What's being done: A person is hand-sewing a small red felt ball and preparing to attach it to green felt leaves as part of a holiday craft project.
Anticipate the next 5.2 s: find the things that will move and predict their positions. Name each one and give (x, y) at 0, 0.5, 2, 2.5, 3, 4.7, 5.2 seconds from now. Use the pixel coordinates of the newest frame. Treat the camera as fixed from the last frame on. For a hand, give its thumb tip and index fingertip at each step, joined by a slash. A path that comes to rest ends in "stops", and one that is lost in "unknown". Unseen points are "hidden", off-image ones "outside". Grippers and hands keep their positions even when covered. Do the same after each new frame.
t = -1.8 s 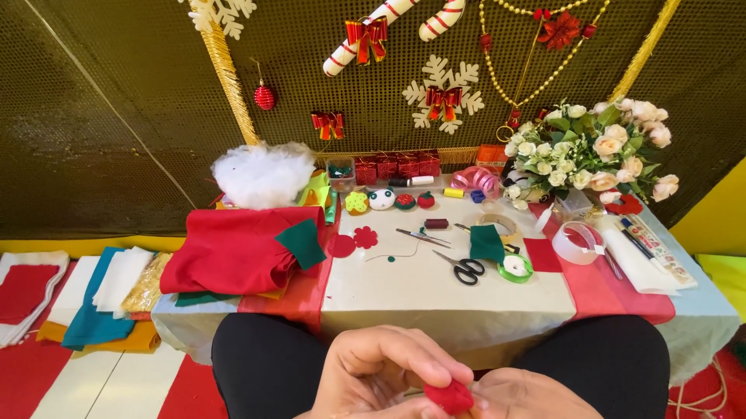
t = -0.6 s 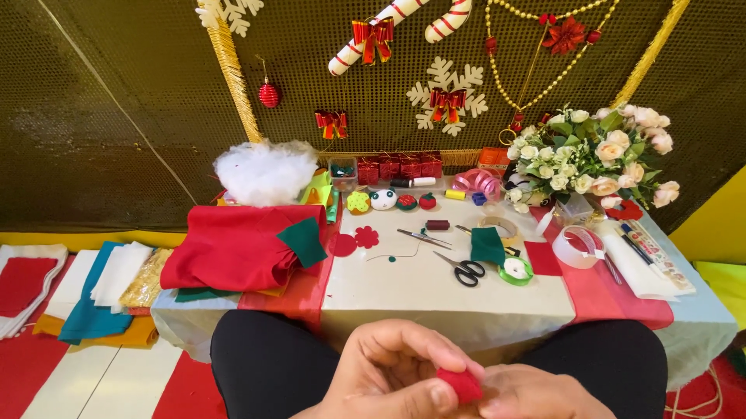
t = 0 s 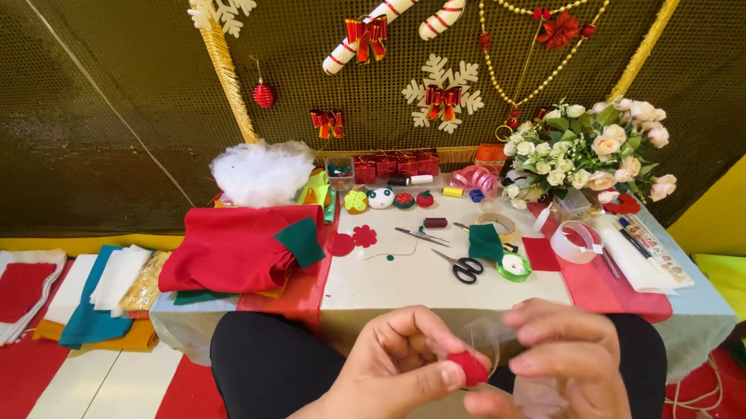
small red felt ball: (467, 369) (474, 369) (447, 386) (448, 388) (449, 381) (452, 371) (451, 371)
sewing needle with white thread: (472, 343) (485, 352) (487, 342) (476, 388) hidden (471, 375) hidden
left hand: (461, 372)/(457, 354) (464, 367)/(430, 338) (447, 402)/(442, 365) (447, 395)/(445, 362) (445, 390)/(442, 355) (441, 336)/(466, 359) (441, 336)/(465, 359)
right hand: (472, 402)/(521, 358) (497, 327)/(480, 336) (543, 397)/(505, 372) (511, 379)/(520, 377) unknown

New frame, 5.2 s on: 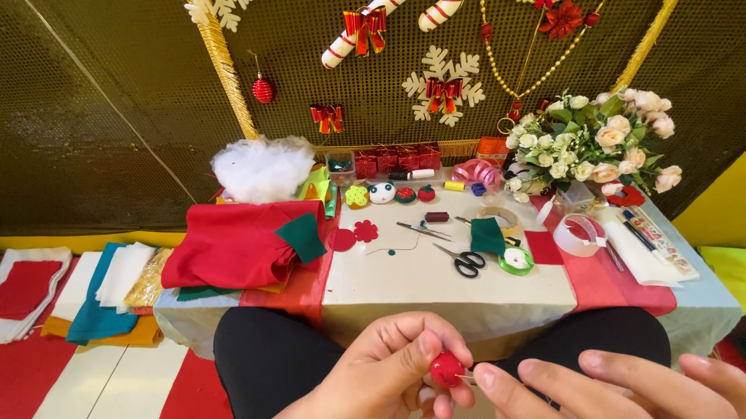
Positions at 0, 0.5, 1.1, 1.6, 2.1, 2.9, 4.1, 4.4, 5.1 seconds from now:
small red felt ball: (448, 370) (448, 366) (452, 373) (452, 371) (446, 372) (432, 278) (424, 300) (428, 290) (436, 302)
sewing needle with white thread: hidden hidden (477, 373) (473, 370) (501, 332) (549, 268) (525, 298) (482, 290) (464, 295)
left hand: (437, 335)/(462, 358) (437, 335)/(460, 353) (458, 396)/(446, 350) (459, 392)/(446, 354) (447, 392)/(446, 353) (433, 292)/(427, 268) (435, 317)/(421, 287) (440, 300)/(415, 265) (444, 319)/(434, 306)

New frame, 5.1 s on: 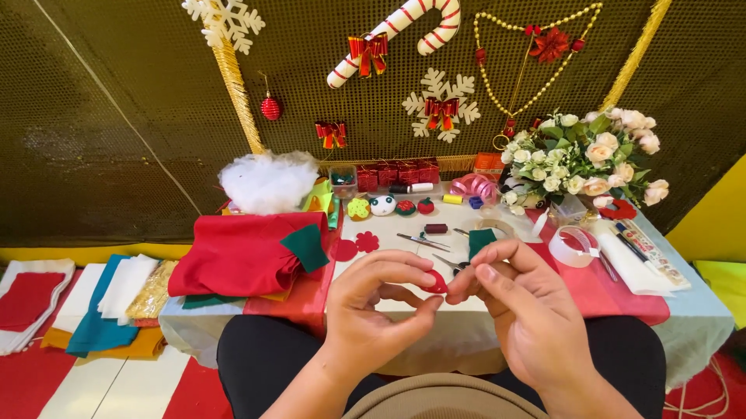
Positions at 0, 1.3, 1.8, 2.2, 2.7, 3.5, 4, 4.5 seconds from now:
small red felt ball: (434, 282) (437, 318) (440, 325) (441, 330) (445, 340) (449, 345) (447, 342) (465, 336)
sewing needle with white thread: (459, 280) (455, 339) (457, 341) (454, 344) (451, 358) (453, 364) (449, 361) (473, 313)
left hand: (441, 298)/(431, 284) (433, 329)/(423, 304) (436, 335)/(429, 309) (433, 337)/(431, 315) (434, 344)/(430, 327) (440, 353)/(434, 335) (439, 344)/(433, 326) (457, 331)/(455, 323)
right hand: (485, 266)/(478, 267) (477, 352)/(472, 342) (475, 352)/(470, 343) (467, 351)/(466, 343) (466, 358)/(466, 344) (455, 367)/(473, 359) (471, 374)/(505, 325) (468, 306)/(458, 318)

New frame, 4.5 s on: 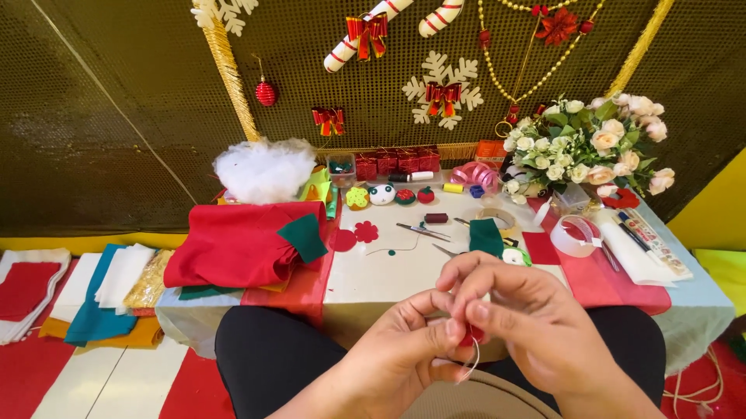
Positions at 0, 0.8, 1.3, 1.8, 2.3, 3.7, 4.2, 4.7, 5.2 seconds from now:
small red felt ball: (470, 333) (454, 333) (448, 333) (448, 337) (447, 341) (452, 343) (459, 349) (457, 354) (462, 365)
sewing needle with white thread: (480, 312) (517, 358) (524, 366) (510, 367) (449, 373) (472, 381) (480, 354) (483, 358) (478, 380)
left hand: (462, 327)/(459, 319) (443, 331)/(441, 319) (440, 332)/(433, 318) (438, 338)/(436, 316) (434, 345)/(434, 320) (443, 351)/(440, 332) (450, 353)/(452, 335) (446, 360)/(452, 339) (447, 368)/(454, 349)
right hand: (475, 304)/(464, 316) outside/(537, 388) (563, 399)/(546, 375) (616, 372)/(587, 332) (470, 399)/(470, 385) (507, 403)/(467, 385) (497, 364)/(490, 338) (510, 359)/(506, 331) (515, 407)/(512, 366)

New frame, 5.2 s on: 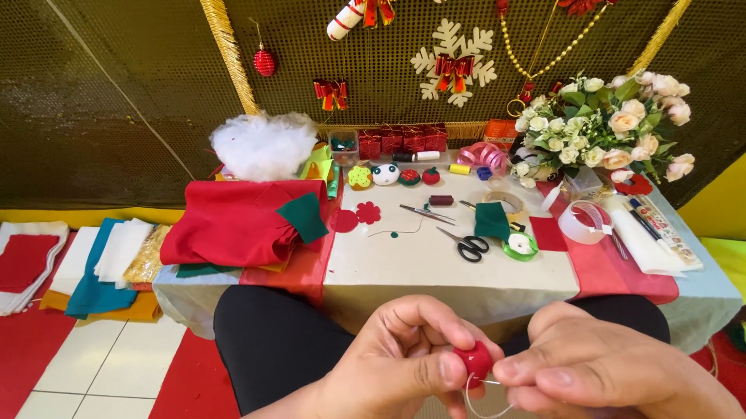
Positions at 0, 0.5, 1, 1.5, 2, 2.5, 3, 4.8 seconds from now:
small red felt ball: (473, 363) (473, 363) (478, 362) (477, 359) (472, 356) (472, 358) (471, 359) (433, 316)
sewing needle with white thread: (492, 382) (488, 377) (488, 358) (483, 351) (480, 347) (477, 349) (476, 355) hidden
left hand: (458, 366)/(465, 345) (457, 366)/(464, 345) (462, 361)/(466, 343) (464, 355)/(465, 339) (458, 350)/(460, 335) (459, 352)/(463, 339) (457, 351)/(461, 337) (419, 320)/(414, 307)
right hand: (530, 410)/(534, 372) (518, 388)/(517, 358) (502, 340)/(510, 328) (494, 324)/(506, 320) (490, 317)/(503, 324) (483, 319)/(498, 326) (480, 331)/(496, 334) unknown

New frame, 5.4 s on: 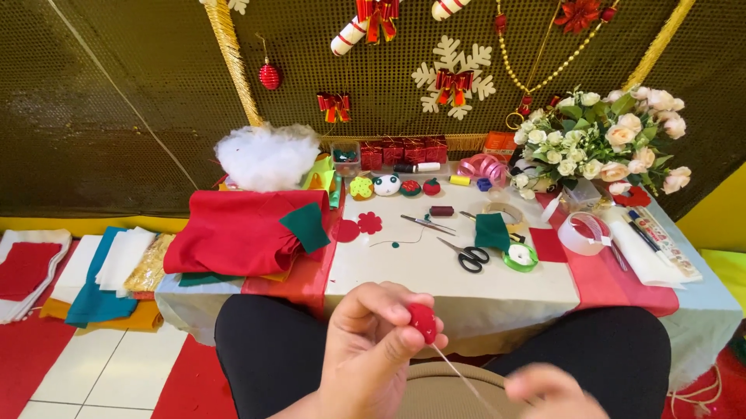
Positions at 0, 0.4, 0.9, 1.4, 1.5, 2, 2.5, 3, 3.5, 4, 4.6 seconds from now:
small red felt ball: (422, 322) (436, 368) (422, 344) (459, 342) (458, 340) (438, 312) (436, 319) (443, 334) (447, 339) (452, 353) (450, 348)
sewing needle with white thread: (472, 389) (456, 368) (455, 384) (462, 356) (463, 351) (469, 329) (470, 345) (471, 353) (471, 356) (475, 367) (477, 370)
left hand: (421, 334)/(403, 324) (444, 391)/(418, 379) (416, 360)/(398, 345) (437, 368)/(441, 331) (454, 365)/(440, 328) (445, 327)/(437, 294) (424, 325)/(434, 294) (435, 348)/(441, 310) (440, 354)/(447, 317) (450, 374)/(445, 314) (448, 366)/(436, 303)
right hand: (539, 395)/(514, 404) (461, 363)/(456, 369) (462, 382)/(472, 398) (449, 352)/(468, 337) (449, 347)/(473, 335) (497, 339)/(474, 307) (501, 363)/(489, 336) (487, 359)/(477, 345) (487, 362)/(478, 349) (488, 388)/(497, 356) (493, 392)/(512, 355)

